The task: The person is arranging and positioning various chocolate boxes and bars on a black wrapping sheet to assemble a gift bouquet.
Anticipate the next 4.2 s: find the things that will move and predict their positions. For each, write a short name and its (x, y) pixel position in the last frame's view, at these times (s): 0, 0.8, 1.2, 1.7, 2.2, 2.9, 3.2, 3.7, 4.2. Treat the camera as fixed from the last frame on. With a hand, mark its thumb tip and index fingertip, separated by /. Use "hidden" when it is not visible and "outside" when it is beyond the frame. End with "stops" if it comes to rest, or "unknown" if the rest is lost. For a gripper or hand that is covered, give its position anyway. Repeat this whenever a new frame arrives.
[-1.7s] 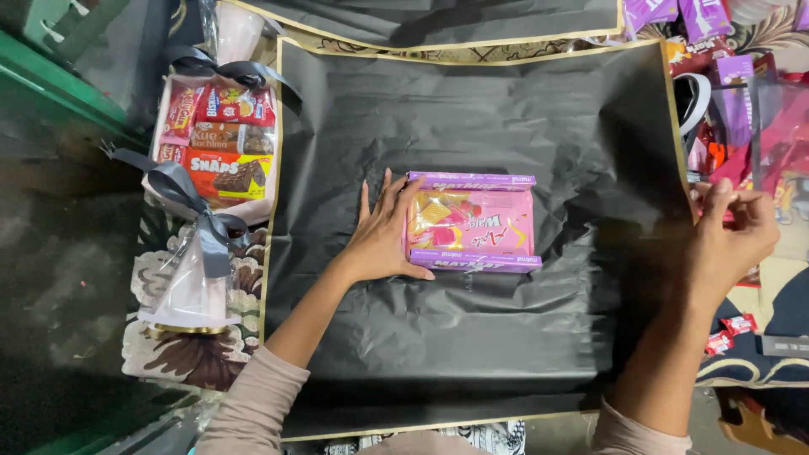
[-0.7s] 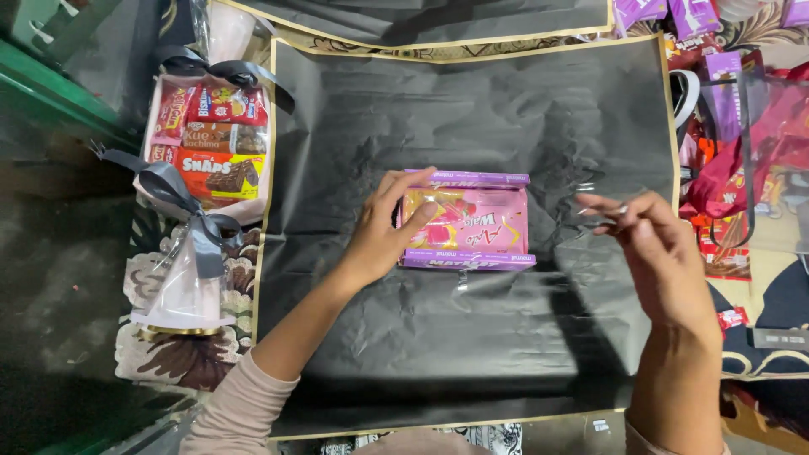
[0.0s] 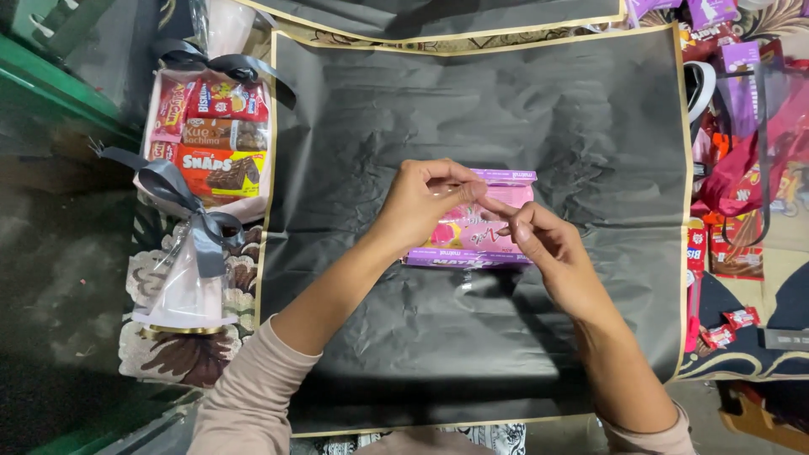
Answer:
purple Matmat chocolate box: (480, 177) (480, 177) (480, 177) (480, 177) (465, 178) stops
strip of clear tape: (475, 202) (475, 197) (467, 181) (452, 182) (452, 154) (447, 159) (448, 159) (447, 169) (445, 180)
left hand: (485, 189)/(482, 185) (447, 161)/(443, 161) (444, 145)/(435, 108) (448, 151)/(459, 144) (443, 164)/(448, 156) (434, 164)/(439, 160) (435, 152)/(442, 145) (437, 183)/(440, 160) (439, 206)/(438, 174)
right hand: (517, 225)/(518, 247) (520, 212)/(514, 224) (497, 215)/(501, 176) (462, 205)/(459, 199) (477, 147)/(469, 133) (465, 145)/(456, 134) (469, 149)/(459, 140) (472, 162)/(459, 153) (471, 182)/(461, 170)

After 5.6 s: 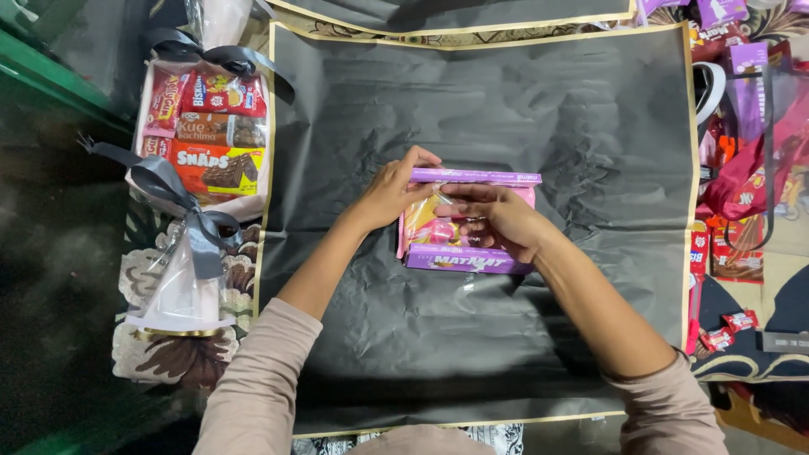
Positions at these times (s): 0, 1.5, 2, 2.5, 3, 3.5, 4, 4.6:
pink wafer packet: (449, 225) (449, 225) (449, 225) (449, 225) (449, 225) (449, 225) (474, 213) (471, 215)
left hand: (437, 190)/(437, 165) (436, 189)/(431, 166) (436, 189)/(431, 150) (430, 189)/(416, 147) (436, 187)/(425, 152) (414, 186)/(394, 144) (423, 272)/(417, 244) (421, 265)/(412, 252)
right hand: (460, 211)/(443, 190) (466, 218)/(444, 193) (499, 220)/(475, 197) (549, 168)/(552, 152) (488, 187)/(553, 119) (538, 186)/(548, 156) (510, 279)/(521, 246) (513, 265)/(525, 254)

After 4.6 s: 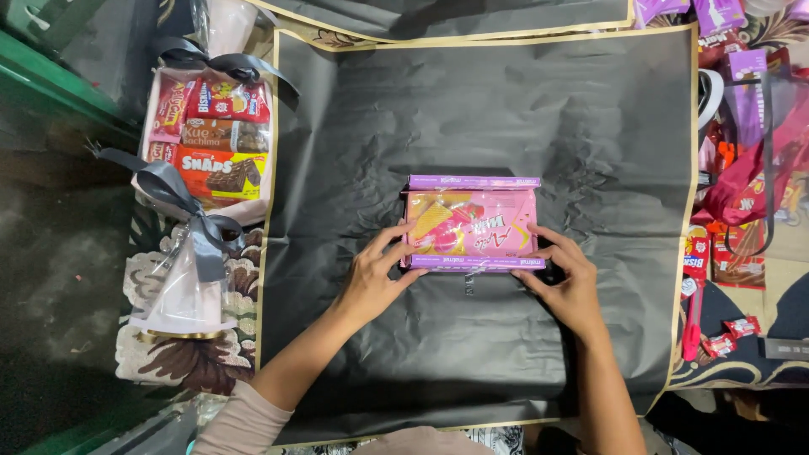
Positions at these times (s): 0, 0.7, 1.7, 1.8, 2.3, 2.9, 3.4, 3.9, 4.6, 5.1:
right hand: (515, 271)/(527, 260) (486, 307)/(481, 293) (473, 310)/(472, 274) (473, 311)/(471, 274) (478, 320)/(473, 277) (479, 317)/(473, 277) (489, 320)/(473, 276) (479, 318)/(473, 275) (555, 260)/(554, 239) (511, 273)/(519, 226)

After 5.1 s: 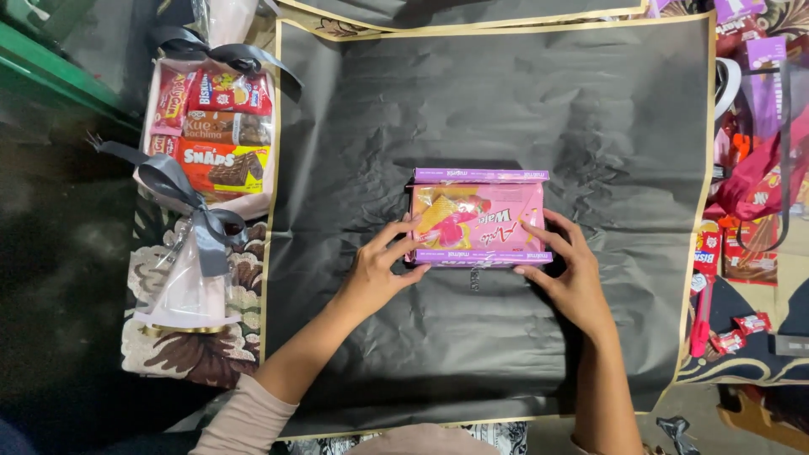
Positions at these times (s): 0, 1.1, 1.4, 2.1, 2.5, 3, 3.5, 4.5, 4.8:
left hand: (428, 266)/(422, 252) (428, 269)/(422, 222) (430, 268)/(423, 220) (430, 270)/(424, 221) (429, 269)/(425, 220) (432, 266)/(429, 224) (426, 186)/(424, 160) (425, 178)/(427, 168) (427, 179)/(430, 170)
right hand: (516, 268)/(526, 221) (521, 270)/(524, 232) (521, 272)/(542, 219) (466, 302)/(463, 276) (471, 299)/(469, 275) stops

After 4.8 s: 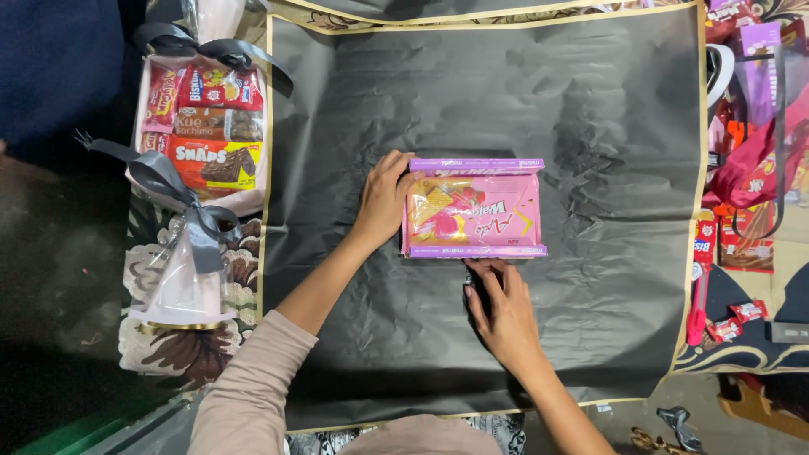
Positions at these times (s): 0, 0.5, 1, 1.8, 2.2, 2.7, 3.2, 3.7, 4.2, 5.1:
strip of clear tape: hidden hidden hidden hidden hidden (717, 189) (694, 203) (696, 206) (686, 211) (683, 241)
right hand: (468, 289)/(466, 263) (474, 287)/(468, 263) (486, 290)/(479, 267) (738, 161)/(732, 155) (715, 140)/(715, 148) (730, 200)/(726, 213) (701, 221)/(686, 226) (689, 220)/(678, 226) (680, 223)/(672, 230) (666, 256)/(655, 266)

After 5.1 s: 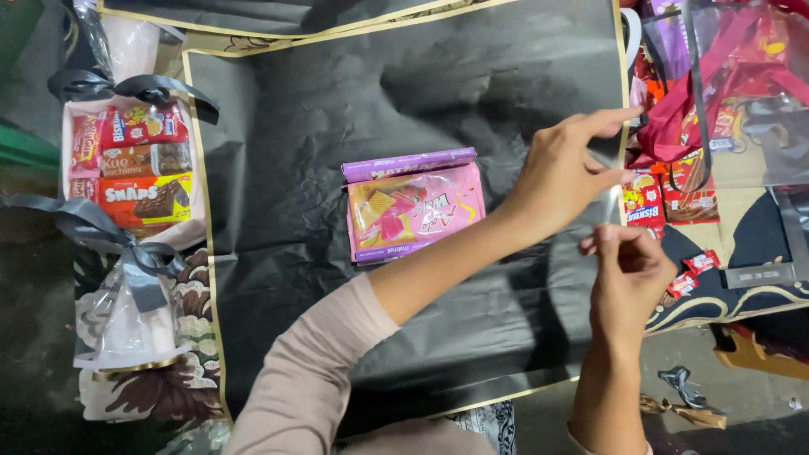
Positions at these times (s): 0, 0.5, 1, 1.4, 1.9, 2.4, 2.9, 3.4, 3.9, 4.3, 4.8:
purple Matmat chocolate box: (392, 253) (392, 253) (392, 253) (392, 253) (392, 253) (432, 247) stops
strip of clear tape: (612, 205) (470, 243) (450, 235) (455, 211) (453, 228) (457, 247) (454, 253) (454, 230) (451, 214) (452, 211) (450, 225)
left hand: (623, 174)/(638, 117) (482, 217)/(488, 191) (447, 190)/(450, 175) (438, 189)/(442, 187) (421, 235)/(451, 207) (446, 259)/(445, 217) (446, 254)/(444, 225) (445, 255)/(432, 232) (447, 254)/(427, 237) (448, 252)/(431, 233) (440, 257)/(437, 228)
right hand: (601, 222)/(593, 234) (474, 271)/(472, 269) (466, 264)/(494, 232) (478, 207)/(500, 180) (467, 229)/(486, 203) (468, 236)/(485, 211) (465, 244)/(480, 218) (468, 211)/(484, 187) (464, 182)/(479, 159) (466, 177)/(480, 154) (453, 213)/(463, 190)

